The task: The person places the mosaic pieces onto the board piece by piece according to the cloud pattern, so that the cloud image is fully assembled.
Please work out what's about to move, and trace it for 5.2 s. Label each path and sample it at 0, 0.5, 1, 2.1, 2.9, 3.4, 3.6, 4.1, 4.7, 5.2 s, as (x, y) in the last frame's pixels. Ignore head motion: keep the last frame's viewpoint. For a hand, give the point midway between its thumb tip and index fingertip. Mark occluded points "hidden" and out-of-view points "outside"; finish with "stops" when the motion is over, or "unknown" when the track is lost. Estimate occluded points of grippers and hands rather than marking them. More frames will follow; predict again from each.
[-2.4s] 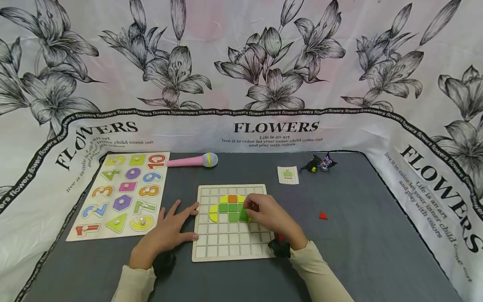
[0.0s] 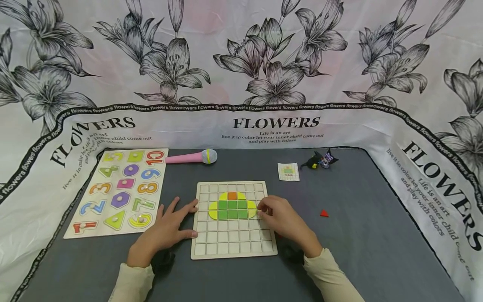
red triangle mosaic piece: hidden hidden (279, 217) (280, 217) (278, 217) (251, 217) (238, 220) (222, 226) stops
right hand: (262, 212) (278, 215) (279, 217) (281, 217) (282, 214) (256, 214) (243, 217) (226, 223) (224, 226) (252, 222)

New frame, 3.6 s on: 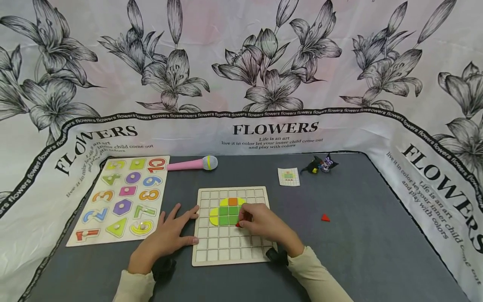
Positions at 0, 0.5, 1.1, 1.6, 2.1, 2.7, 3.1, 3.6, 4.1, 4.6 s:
red triangle mosaic piece: (239, 225) (222, 231) stops
red triangle mosaic piece: (282, 240) (282, 240) (282, 240) (282, 240) (282, 240) (281, 240) (282, 240) (265, 236) (234, 231) (232, 233)
right hand: (244, 222) (227, 228) (225, 232) (253, 227) (281, 234) (282, 237) (282, 240) (268, 233) (239, 229) (235, 229)

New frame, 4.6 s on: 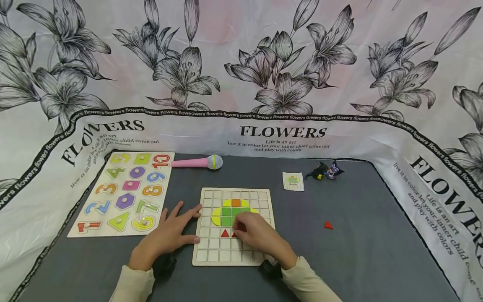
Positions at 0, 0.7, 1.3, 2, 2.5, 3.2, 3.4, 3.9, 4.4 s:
red triangle mosaic piece: (328, 226) (328, 226) (328, 226) (327, 225) (328, 225) (325, 226) (315, 225) (276, 230) (253, 233)
right hand: (238, 231) (239, 234) (288, 220) (331, 219) (331, 224) (328, 225) (318, 224) (280, 228) (258, 230)

